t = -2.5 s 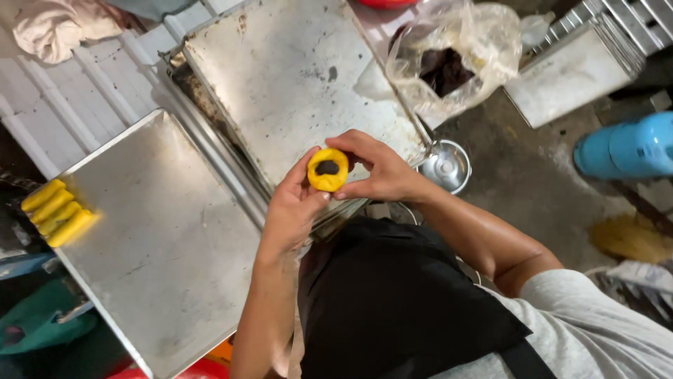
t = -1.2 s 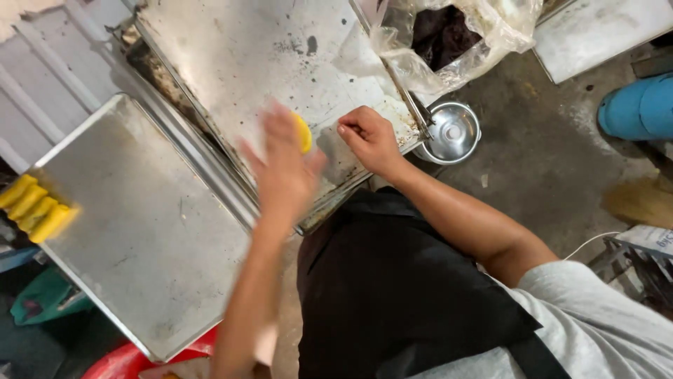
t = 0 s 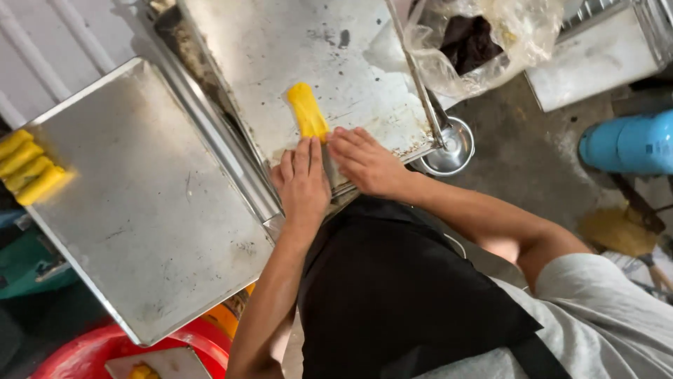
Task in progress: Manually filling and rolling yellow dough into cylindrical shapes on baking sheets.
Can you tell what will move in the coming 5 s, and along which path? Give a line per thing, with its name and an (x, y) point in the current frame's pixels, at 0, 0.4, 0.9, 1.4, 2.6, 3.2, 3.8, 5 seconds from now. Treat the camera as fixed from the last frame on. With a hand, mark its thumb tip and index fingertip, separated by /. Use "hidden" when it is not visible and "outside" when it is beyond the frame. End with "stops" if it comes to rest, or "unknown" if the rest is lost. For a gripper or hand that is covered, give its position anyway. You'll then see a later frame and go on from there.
yellow dough piece with dark filling: (307, 113) (313, 120) (324, 130) (326, 137) (325, 126) (366, 109) (370, 104) (360, 98)
left hand: (322, 163)/(318, 137) (324, 173)/(322, 159) (295, 130)/(303, 117) (311, 142)/(307, 122) (311, 150)/(315, 124) (362, 143)/(329, 112) (367, 141)/(332, 112) (354, 126)/(330, 97)
right hand: (340, 168)/(328, 150) (339, 177)/(333, 170) (319, 114)/(313, 113) (320, 139)/(319, 122) (347, 97)/(349, 69) (381, 73)/(371, 52) (383, 76)/(373, 55) (368, 92)/(360, 77)

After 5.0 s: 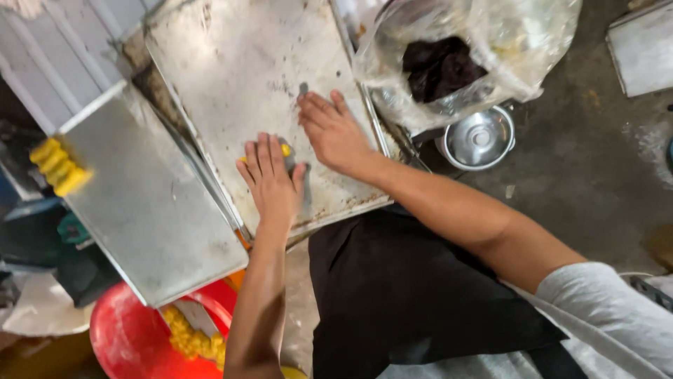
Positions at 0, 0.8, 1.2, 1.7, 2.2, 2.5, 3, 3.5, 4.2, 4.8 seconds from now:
yellow dough piece with dark filling: (269, 155) (248, 145) (198, 155) (114, 189) stops
left hand: (300, 161)/(271, 136) (240, 166)/(224, 143) (191, 175)/(172, 156) (112, 204)/(96, 199) (110, 200)/(92, 200) (111, 200)/(86, 196) (129, 187)/(98, 178) (207, 264)/(176, 262) (209, 332)/(192, 340) (285, 307)/(279, 295)
right hand: (307, 130)/(299, 116) (255, 159)/(252, 134) (202, 165)/(195, 148) (113, 190)/(100, 186) (111, 188)/(100, 187) (108, 185)/(95, 180) (216, 152)/(213, 134) (260, 199)/(256, 188) (243, 353)/(233, 349) (224, 374)/(219, 373)

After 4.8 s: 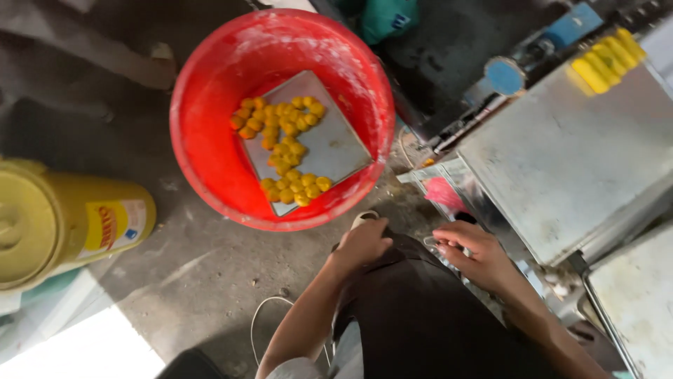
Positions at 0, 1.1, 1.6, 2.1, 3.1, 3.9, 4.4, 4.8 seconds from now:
left hand: (388, 241)/(382, 221) (269, 175)/(257, 160) unknown
right hand: (440, 249)/(432, 237) (485, 259)/(482, 244) (490, 259)/(490, 245) (553, 296)/(575, 279) outside outside outside outside

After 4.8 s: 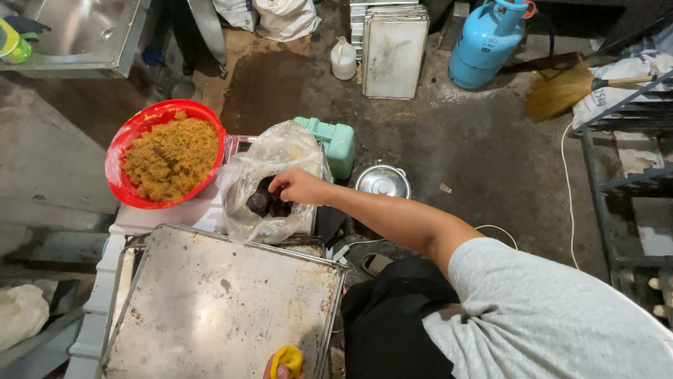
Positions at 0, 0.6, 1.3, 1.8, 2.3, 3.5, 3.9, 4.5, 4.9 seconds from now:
yellow dough piece: hidden (288, 364) (275, 346) (290, 339) (275, 343) (267, 300) (271, 283) (233, 300) (241, 300)
small lump of dark filling: hidden (283, 185) (287, 347) hidden hidden hidden hidden hidden hidden
right hand: (283, 200)/(270, 193) (282, 193)/(275, 187) (296, 352)/(281, 349) (303, 351)/(268, 317) (286, 346)/(274, 335) unknown

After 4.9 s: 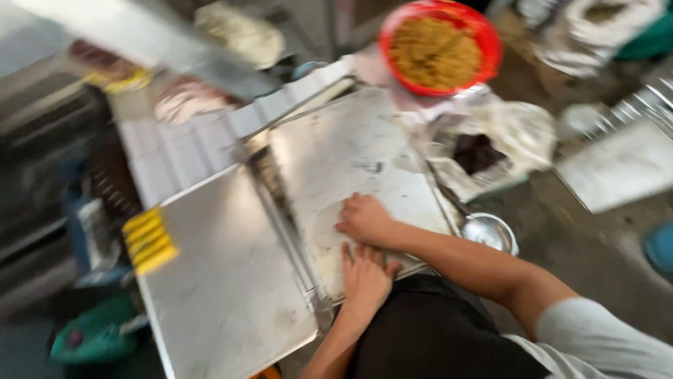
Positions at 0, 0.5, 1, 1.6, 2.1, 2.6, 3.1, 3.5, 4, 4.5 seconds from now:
yellow dough piece: (360, 218) (367, 227) (369, 223) (366, 231) (368, 235) (364, 240) (362, 241) (362, 246) (373, 256) (354, 201)
left hand: (398, 264)/(379, 240) (387, 259)/(378, 236) (372, 262)/(375, 241) (373, 272)/(372, 263) (352, 225)/(351, 212) (354, 225)/(349, 221) (360, 248)/(355, 231) (362, 258)/(357, 239) (377, 270)/(373, 247) (371, 212)/(348, 187)
right hand: (341, 225)/(347, 218) (350, 204)/(353, 196) (392, 254)/(380, 244) (379, 261)/(381, 261) (363, 217)/(360, 209) (360, 221)/(358, 217) (361, 244)/(360, 231) (365, 256)/(360, 237) (388, 231)/(389, 219) (395, 242)/(389, 232)

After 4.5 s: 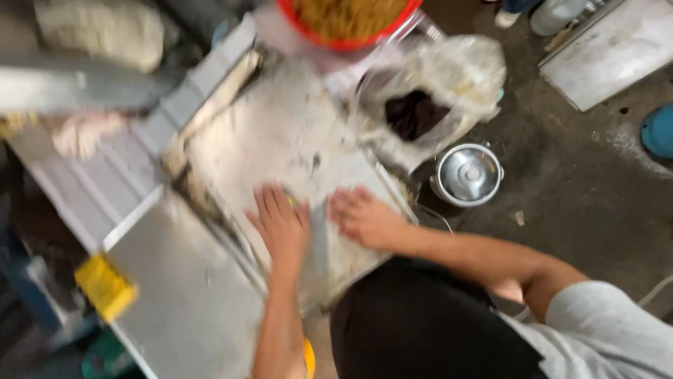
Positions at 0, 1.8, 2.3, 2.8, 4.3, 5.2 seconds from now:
right hand: (340, 233)/(333, 223) (352, 243)/(342, 229) (357, 248)/(343, 233) (355, 245)/(344, 226) (313, 212)/(301, 189) (335, 215)/(326, 193)

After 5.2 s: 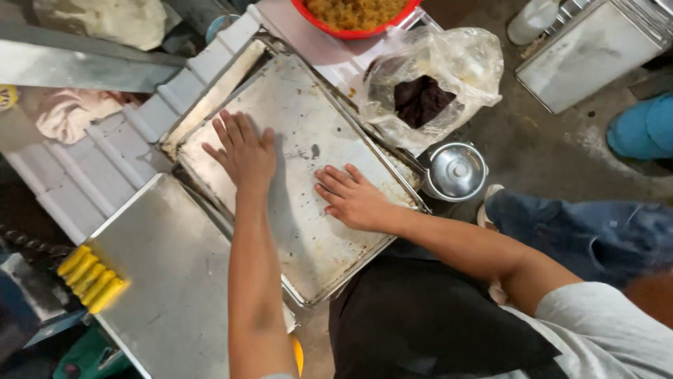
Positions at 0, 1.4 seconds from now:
left hand: (272, 130)/(240, 115) (248, 194)/(236, 176)
right hand: (326, 208)/(317, 186) (271, 184)/(256, 166)

